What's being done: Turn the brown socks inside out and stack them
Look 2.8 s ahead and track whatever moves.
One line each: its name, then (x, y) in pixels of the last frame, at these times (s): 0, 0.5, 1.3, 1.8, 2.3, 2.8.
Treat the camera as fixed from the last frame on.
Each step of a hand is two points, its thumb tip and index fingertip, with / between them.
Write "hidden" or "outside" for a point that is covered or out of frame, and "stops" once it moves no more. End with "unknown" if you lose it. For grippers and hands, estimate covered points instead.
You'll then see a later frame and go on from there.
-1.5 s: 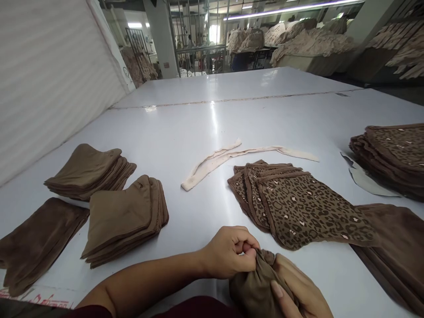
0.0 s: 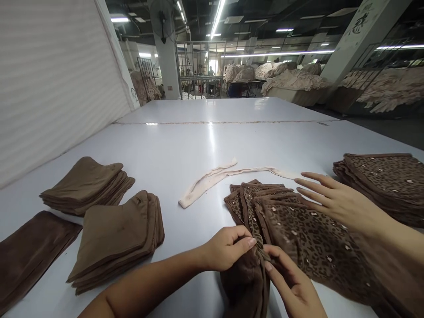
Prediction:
plain brown fabric sock piece: (246, 283) (241, 241) (245, 244) (241, 264) (242, 236) (232, 258)
left hand: (256, 240)/(252, 250) (291, 215)/(257, 217) (293, 205)/(250, 210) (275, 198)/(250, 214) (249, 207)/(246, 213) (272, 225)/(240, 228)
right hand: (267, 264)/(261, 249) (278, 237)/(274, 236) (279, 232)/(275, 216) (285, 251)/(270, 254) unknown

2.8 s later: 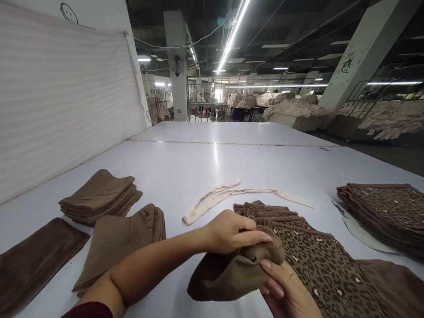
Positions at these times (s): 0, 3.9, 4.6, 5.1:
plain brown fabric sock piece: (233, 269) (195, 260) (226, 272) (229, 277)
left hand: (268, 238)/(240, 241) (205, 236)/(196, 236) (233, 244)/(229, 238) (246, 256)/(245, 252)
right hand: (261, 257)/(262, 274) (242, 271)/(251, 288) (244, 248)/(236, 252) (248, 254)/(244, 257)

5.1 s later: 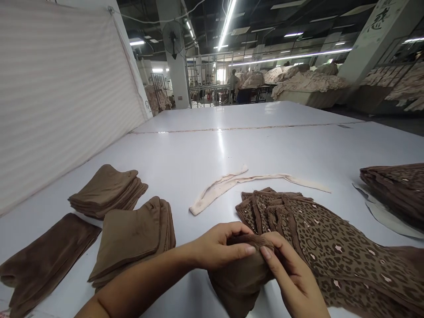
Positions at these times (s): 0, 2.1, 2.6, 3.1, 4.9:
plain brown fabric sock piece: (240, 276) (260, 281) (273, 269) (260, 289) (280, 263)
left hand: (259, 255)/(257, 248) (258, 268)/(263, 265) (263, 253)/(264, 250) (265, 253)/(266, 271) (252, 235)/(247, 239)

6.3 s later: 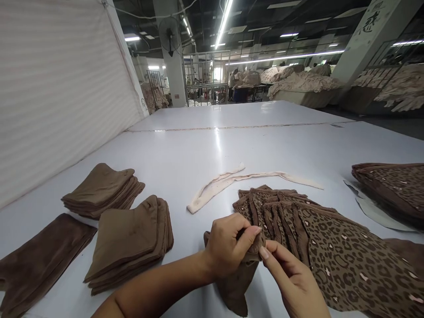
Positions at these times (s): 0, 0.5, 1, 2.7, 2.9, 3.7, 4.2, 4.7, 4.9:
plain brown fabric sock piece: (237, 274) (247, 265) (258, 265) (213, 257) (198, 245) (188, 246) (89, 207) (92, 230) (93, 229)
left hand: (256, 228)/(250, 243) (252, 243)/(254, 237) (244, 249)/(242, 247) (201, 206)/(196, 195) (206, 245)/(205, 222) (189, 262)/(186, 247) (94, 206)/(95, 200) (93, 249)/(85, 258) (93, 243)/(85, 253)
right hand: (257, 252)/(251, 245) (267, 246)/(265, 237) (296, 236)/(292, 230) unknown

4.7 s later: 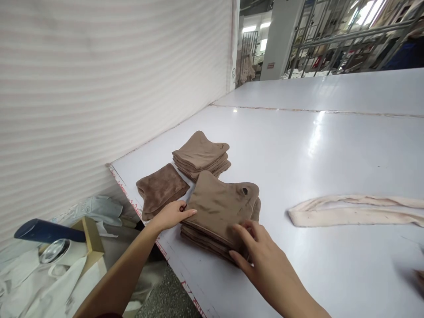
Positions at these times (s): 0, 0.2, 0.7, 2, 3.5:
plain brown fabric sock piece: (220, 206) (222, 205) (227, 216) (371, 300) (371, 300)
left hand: (195, 210)/(186, 212) (197, 206)/(188, 209) (200, 225)/(195, 222) outside outside
right hand: (238, 247)/(233, 227) (237, 241)/(228, 232) (254, 257)/(240, 245) unknown

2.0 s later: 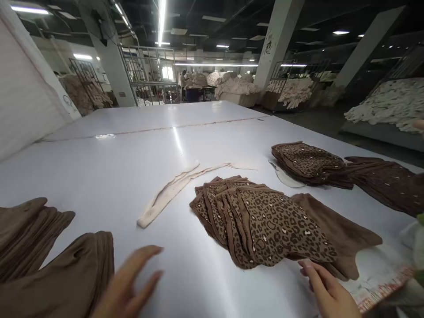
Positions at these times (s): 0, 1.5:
leopard-print brown sock piece: (285, 225) (203, 218)
left hand: (174, 273)/(177, 256) (168, 228)/(173, 216)

